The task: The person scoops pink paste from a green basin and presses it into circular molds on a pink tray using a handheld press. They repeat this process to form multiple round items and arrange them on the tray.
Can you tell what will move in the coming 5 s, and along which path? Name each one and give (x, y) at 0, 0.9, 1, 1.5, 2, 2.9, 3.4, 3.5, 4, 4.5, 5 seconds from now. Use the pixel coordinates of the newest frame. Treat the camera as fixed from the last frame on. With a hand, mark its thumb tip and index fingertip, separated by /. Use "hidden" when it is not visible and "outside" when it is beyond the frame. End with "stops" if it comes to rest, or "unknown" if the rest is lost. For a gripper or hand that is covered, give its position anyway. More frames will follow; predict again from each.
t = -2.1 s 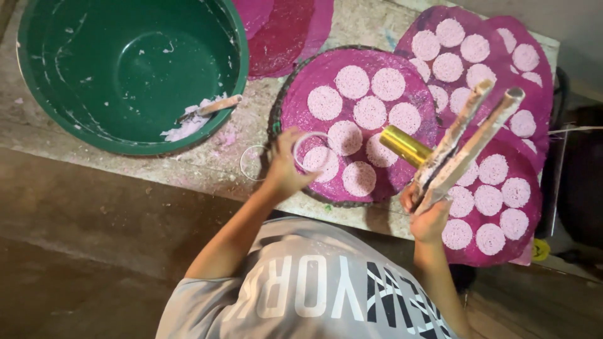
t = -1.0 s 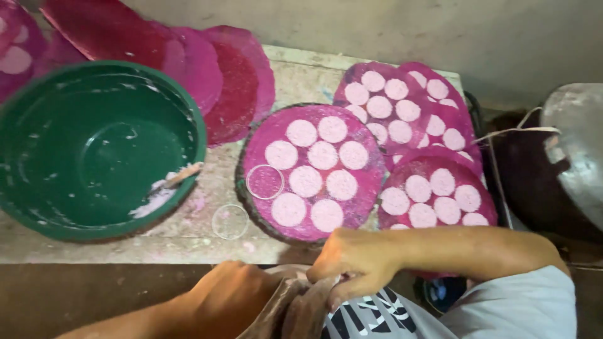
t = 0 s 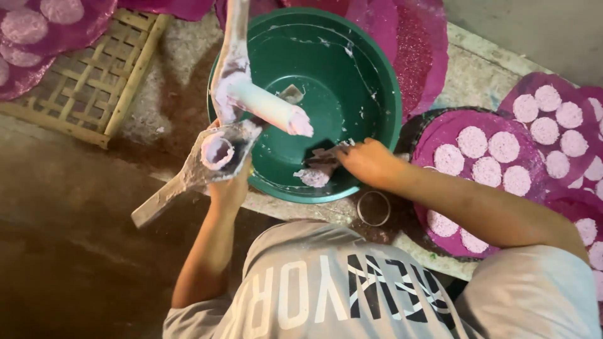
wooden hand press with brass nozzle: (231, 127) (226, 134) (229, 126) (316, 140) (310, 129) (290, 91) (264, 75) (307, 116) (452, 232) (465, 235) (545, 215)
paste-covered spatula knife: (330, 155) (318, 185) (332, 187) (348, 140) (335, 140) (334, 105) (325, 170) (359, 146) stops
left hand: (248, 152)/(243, 141) (251, 140)/(229, 128) (255, 138)/(231, 126) (320, 159)/(313, 122) (318, 154)/(312, 116) (313, 112)/(302, 88) (288, 117)/(290, 86) (323, 159)/(323, 126) (458, 247)/(464, 228) (494, 256)/(492, 245) (400, 169)/(396, 152)
right hand: (351, 162)/(344, 153) (347, 194)/(330, 183) (355, 190)/(345, 186) (368, 151)/(368, 146) (371, 167)/(369, 161) (358, 135)/(352, 115) (345, 183)/(345, 158) (396, 170)/(401, 121) (547, 285)/(560, 261) (553, 307)/(502, 246) (574, 274)/(534, 247)

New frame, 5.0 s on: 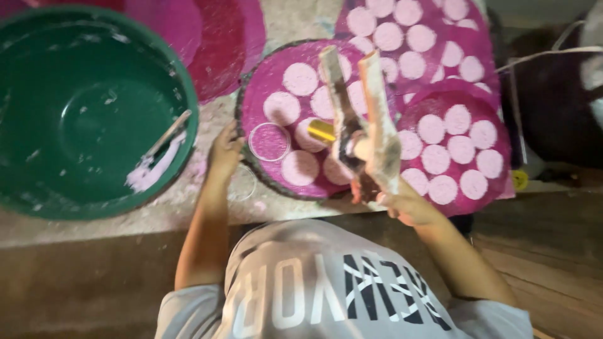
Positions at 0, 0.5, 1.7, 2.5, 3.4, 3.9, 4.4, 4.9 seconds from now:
wooden hand press with brass nozzle: (361, 141) (309, 155) (271, 134) (269, 124) (189, 56) stops
white ring mold: (269, 142) (269, 142) (269, 142) (269, 142) (268, 165) (217, 178) hidden hidden
pink mesh mat with paste rounds: (309, 118) (309, 118) (309, 118) (309, 118) (309, 118) (324, 119) (317, 121) (314, 124)
left hand: (243, 141)/(235, 124) (210, 97)/(253, 82) (192, 90)/(208, 98) (178, 73)/(205, 76) (279, 186)/(242, 150) (235, 184)/(213, 163) (256, 124)/(248, 109) (253, 115)/(247, 111)
right hand: (379, 199)/(357, 179) (353, 160)/(342, 187) (302, 142)/(312, 161) (308, 132)/(306, 136) (228, 80)/(232, 53) (390, 119)/(397, 112) (382, 118)/(386, 117) (389, 96)/(391, 95)

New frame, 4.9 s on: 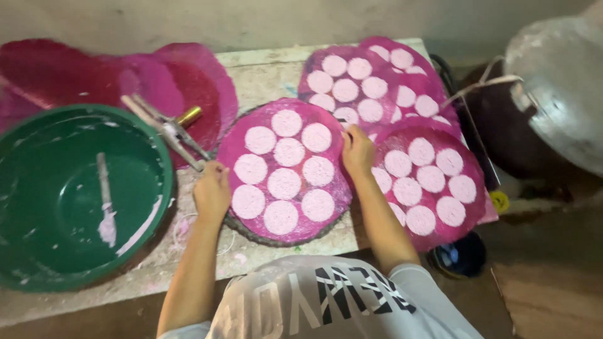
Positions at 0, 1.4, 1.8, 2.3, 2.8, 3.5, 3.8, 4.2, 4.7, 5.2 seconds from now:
wooden hand press with brass nozzle: (171, 130) (171, 130) (174, 126) (225, 90) (300, 157) (267, 180) (270, 167) (272, 177) (224, 211) outside
white ring mold: hidden (206, 231) (206, 231) (228, 226) (276, 194) stops
left hand: (227, 170)/(222, 168) (194, 223)/(186, 215) (184, 244)/(178, 241) (212, 232)/(207, 233) (254, 158)/(252, 138) (195, 162)/(218, 169) (200, 150)/(220, 157) (208, 160)/(227, 166) (269, 221)/(270, 186) outside/(174, 321)
right hand: (344, 134)/(346, 133) (276, 134)/(276, 122) (186, 155)/(195, 133) (252, 110)/(250, 112) (339, 164)/(335, 190) (294, 173)/(312, 191) (295, 164)/(312, 174) (299, 168)/(315, 178) (281, 232)/(289, 193) outside/(232, 328)

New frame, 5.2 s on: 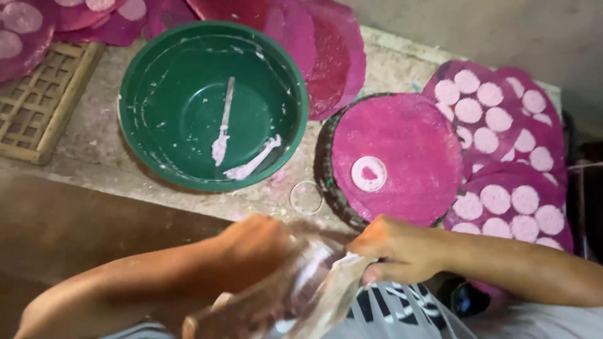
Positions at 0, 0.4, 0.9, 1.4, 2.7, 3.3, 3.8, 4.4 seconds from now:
wooden hand press with brass nozzle: (311, 287) (228, 183) (232, 167) (226, 158) (174, 134) (159, 141) (133, 127) (79, 133)
white ring mold: (368, 173) (368, 173) (368, 173) (392, 170) (406, 171) stops
paste-covered spatula knife: (225, 121) (225, 121) (225, 121) (225, 121) (225, 121) (225, 121) (225, 121) (214, 154)
left hand: (261, 270)/(293, 248) (200, 214)/(241, 202) (222, 204)/(237, 181) (220, 197)/(233, 169) (183, 170)/(185, 149) (168, 174)/(170, 153) (159, 142)/(143, 113) (112, 134)/(77, 110)
right hand: (369, 287)/(361, 276) (319, 156)/(328, 152) (344, 181)/(386, 164) (366, 160)/(392, 148) (301, 201)/(294, 180) (367, 185)/(369, 179) (294, 163)/(286, 143) (200, 133)/(188, 129)

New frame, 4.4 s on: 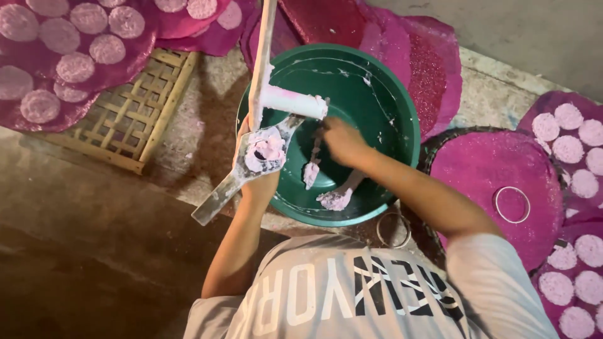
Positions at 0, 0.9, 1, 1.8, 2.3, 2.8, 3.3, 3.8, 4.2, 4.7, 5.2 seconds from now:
wooden hand press with brass nozzle: (264, 137) (285, 149) (286, 146) (323, 169) (301, 138) (293, 127) (307, 114) (311, 121) (331, 109) (576, 231) outside
paste-covered spatula knife: (315, 155) (343, 188) (339, 188) (346, 187) (342, 157) (355, 137) (349, 132) (417, 101) (361, 160) (407, 156) (407, 156)
left hand: (279, 138)/(256, 113) (292, 145)/(270, 119) (294, 144)/(272, 119) (334, 182)/(329, 162) (316, 155)/(307, 123) (303, 130)/(288, 98) (320, 128)/(310, 101) (298, 159)/(307, 138) (339, 155)/(341, 132) (532, 247)/(535, 232) (597, 245)/outside
right hand: (328, 139)/(317, 134) (366, 202)/(356, 198) (361, 205)/(349, 199) (359, 200)/(353, 188) (374, 184)/(375, 176) (397, 176)/(388, 149) (366, 161)/(364, 142) (445, 132)/(440, 103) (381, 173)/(371, 156) outside outside

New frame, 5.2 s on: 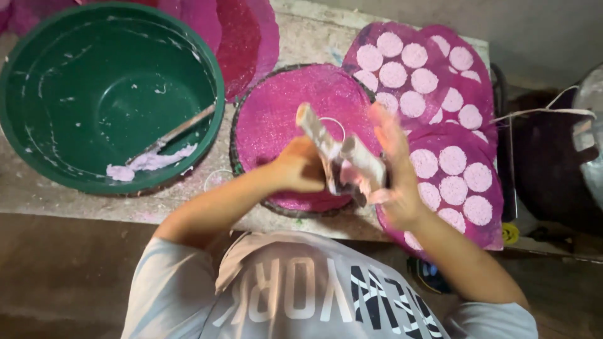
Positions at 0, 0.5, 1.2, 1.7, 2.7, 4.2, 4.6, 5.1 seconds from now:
wooden hand press with brass nozzle: (347, 168) (409, 133) (330, 149) (312, 149) (312, 137) (337, 128) (299, 109) (302, 102)
white ring mold: (329, 132) (327, 136) (295, 157) stops
left hand: (347, 185)/(355, 163) (310, 131)/(306, 122) (259, 96)/(274, 97) (251, 108)/(259, 110) (256, 88)/(267, 92) (248, 76)/(299, 68) (219, 68)/(245, 79) (232, 68)/(251, 78)
right hand: (367, 192)/(385, 135) (444, 177)/(385, 166) (371, 151)/(365, 186) (347, 154)/(351, 184) (345, 144)/(351, 171) (371, 135)/(358, 163) (329, 110)/(345, 140) (330, 106)/(343, 123)

